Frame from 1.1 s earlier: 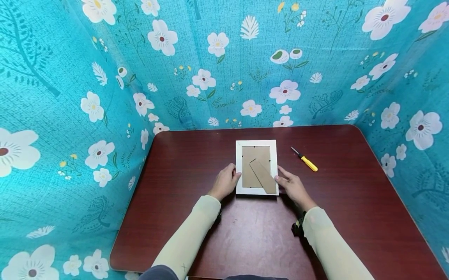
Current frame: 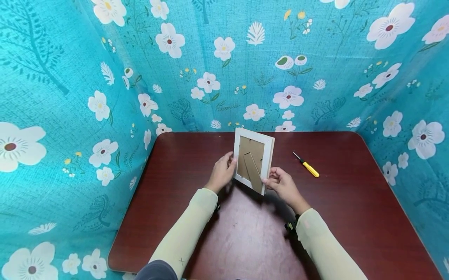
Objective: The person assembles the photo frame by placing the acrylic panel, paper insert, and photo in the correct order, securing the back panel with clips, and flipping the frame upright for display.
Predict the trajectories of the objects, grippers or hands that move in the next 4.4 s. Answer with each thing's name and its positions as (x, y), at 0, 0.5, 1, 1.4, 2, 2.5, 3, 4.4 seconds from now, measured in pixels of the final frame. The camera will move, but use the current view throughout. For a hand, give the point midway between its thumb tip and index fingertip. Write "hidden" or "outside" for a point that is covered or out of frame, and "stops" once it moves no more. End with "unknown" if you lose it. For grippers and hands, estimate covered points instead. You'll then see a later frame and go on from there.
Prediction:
cream photo frame: (253, 160) (253, 152) (257, 149) (258, 148) (258, 147) (259, 148) (255, 151) (259, 166)
left hand: (238, 156) (243, 153) (259, 154) (263, 156) (267, 155) (266, 156) (260, 157) (254, 157)
right hand: (268, 178) (265, 174) (262, 174) (264, 175) (263, 177) (261, 178) (255, 181) (279, 160)

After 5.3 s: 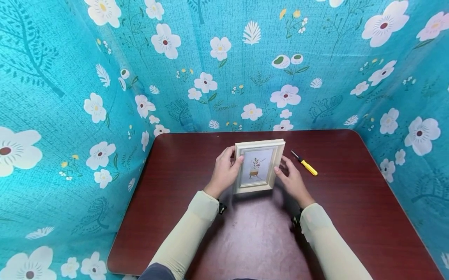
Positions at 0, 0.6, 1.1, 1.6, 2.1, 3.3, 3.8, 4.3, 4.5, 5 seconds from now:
cream photo frame: (257, 166) (254, 167) (251, 166) stops
left hand: (246, 152) (239, 152) (236, 152) (234, 160) (233, 169) (230, 159) (233, 154) stops
right hand: (281, 161) (276, 166) (275, 166) (276, 164) (273, 163) stops

